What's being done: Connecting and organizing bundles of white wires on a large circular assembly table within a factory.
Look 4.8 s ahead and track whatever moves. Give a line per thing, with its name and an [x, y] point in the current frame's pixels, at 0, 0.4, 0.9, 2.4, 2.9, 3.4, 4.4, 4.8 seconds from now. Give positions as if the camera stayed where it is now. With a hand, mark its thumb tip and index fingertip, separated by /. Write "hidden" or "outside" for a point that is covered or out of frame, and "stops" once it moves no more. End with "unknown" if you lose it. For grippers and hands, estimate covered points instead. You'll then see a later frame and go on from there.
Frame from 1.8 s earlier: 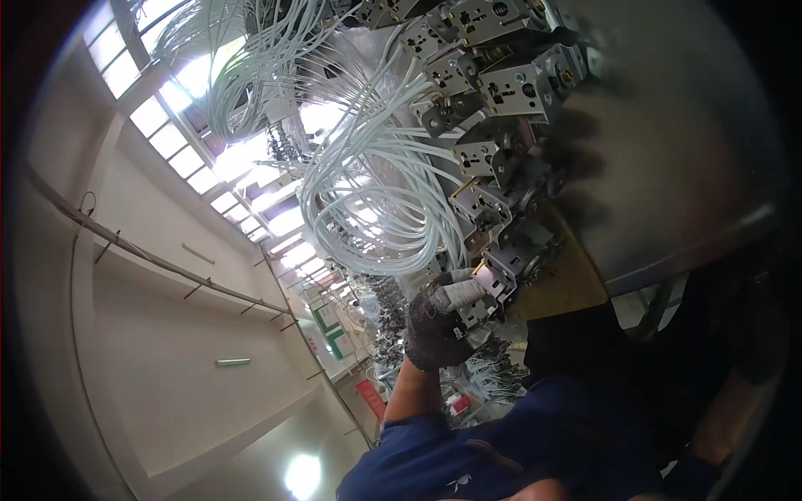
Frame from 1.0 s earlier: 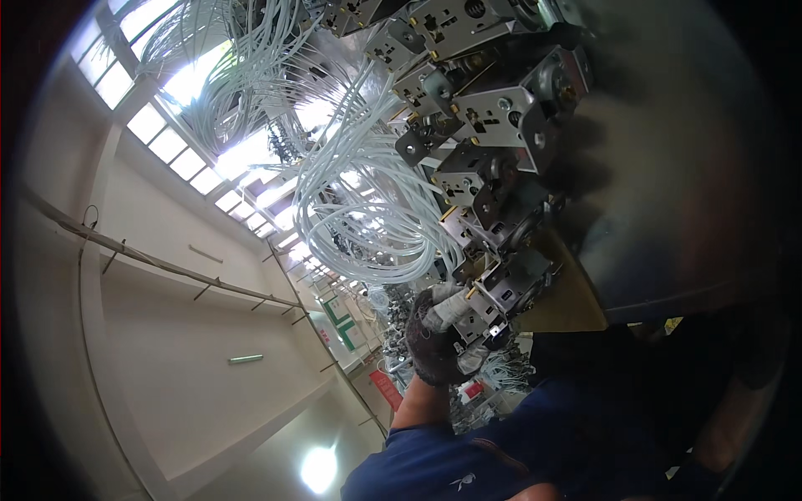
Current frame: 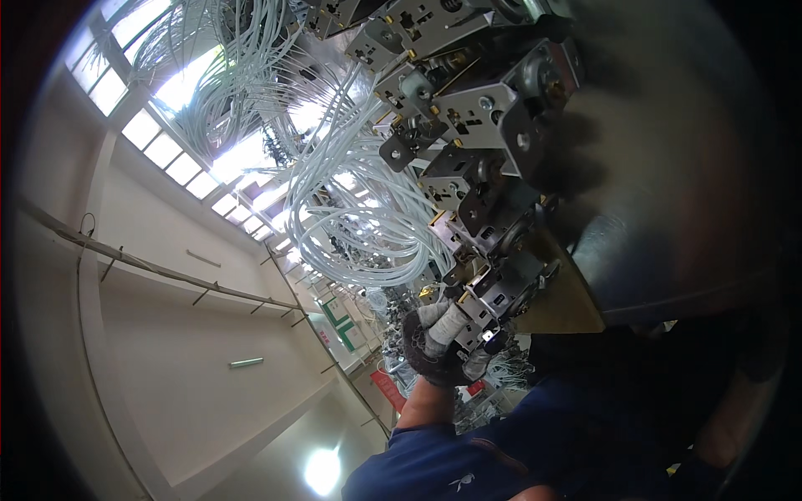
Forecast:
metal thermostat unit: [471, 332] [467, 327] [467, 316] [478, 307] [478, 307] [500, 286] [535, 270] [541, 279]
left hand: [487, 337]/[458, 311] [481, 323]/[464, 295] [483, 338]/[462, 292] [493, 322]/[473, 285] [494, 324]/[476, 286] [512, 312]/[493, 263] [521, 279]/[523, 247] [521, 279]/[521, 246]
right hand: [733, 260]/[731, 236] [738, 250]/[736, 227] [756, 228]/[753, 211] [750, 226]/[728, 200] [755, 224]/[729, 179] [729, 206]/[748, 149] [533, 340]/[551, 301] [525, 333]/[538, 295]

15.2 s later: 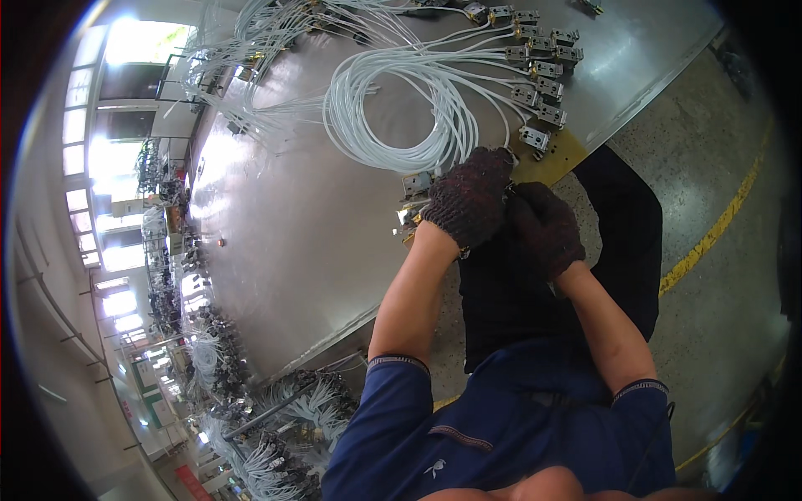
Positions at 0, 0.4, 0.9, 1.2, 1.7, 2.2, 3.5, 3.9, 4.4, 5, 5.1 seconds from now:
left hand: [501, 193]/[505, 162] [500, 192]/[501, 164] [509, 187]/[507, 165] [510, 183]/[509, 163] [515, 188]/[513, 160] [517, 193]/[513, 162] [513, 188]/[516, 161] [518, 190]/[516, 162] [516, 190]/[515, 161] [509, 186]/[512, 161] [509, 186]/[513, 159]
right hand: [516, 202]/[513, 195] [516, 198]/[515, 192] [523, 190]/[518, 197] [522, 188]/[519, 195] [524, 193]/[530, 186] [530, 190]/[528, 175] [525, 197]/[524, 196] [527, 194]/[527, 196] [523, 202]/[525, 200] [514, 202]/[532, 179] [511, 204]/[530, 179]

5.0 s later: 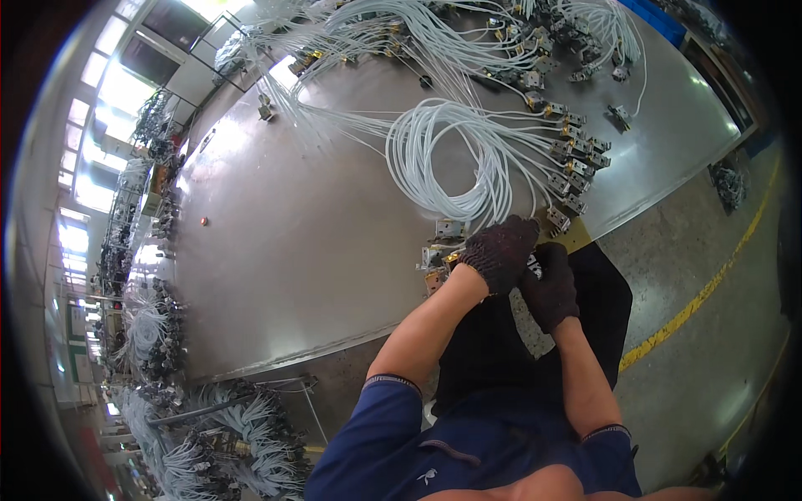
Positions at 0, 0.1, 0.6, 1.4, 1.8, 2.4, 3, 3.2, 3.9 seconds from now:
metal thermostat unit: hidden hidden hidden hidden hidden [521, 254] [503, 243] [502, 238] [497, 234]
small metal switch piece: [534, 266] [534, 267] hidden hidden hidden [620, 219] [612, 171] stops
right hand: [523, 266]/[540, 251] [520, 268]/[539, 251] [530, 267]/[528, 262] [523, 277]/[524, 271] [526, 273]/[523, 271] [617, 218]/[624, 208] [637, 191]/[640, 181] [628, 237]/[630, 228] [580, 289]/[579, 282]

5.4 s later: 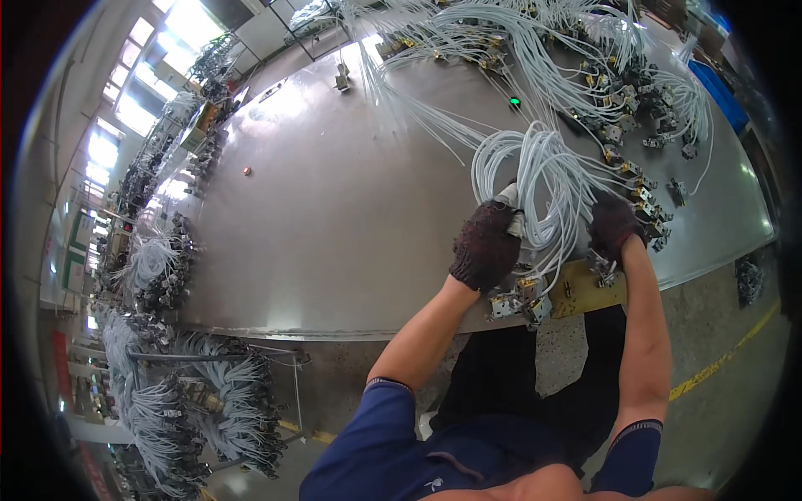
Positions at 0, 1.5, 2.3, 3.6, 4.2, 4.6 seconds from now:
coiled bundle of white wires: [536, 194] [520, 182] [520, 177] [523, 171] stops
single white wire: hidden [464, 149] [464, 169] [365, 192] [365, 181] [379, 172]
left hand: [517, 221]/[515, 195] [460, 169]/[476, 168] [442, 189]/[448, 191] [396, 233]/[417, 259] [415, 251]/[459, 251] [416, 230]/[435, 256]
right hand: [596, 203]/[588, 191] [546, 243]/[530, 214] [539, 232]/[536, 217] [539, 220]/[539, 213] stops

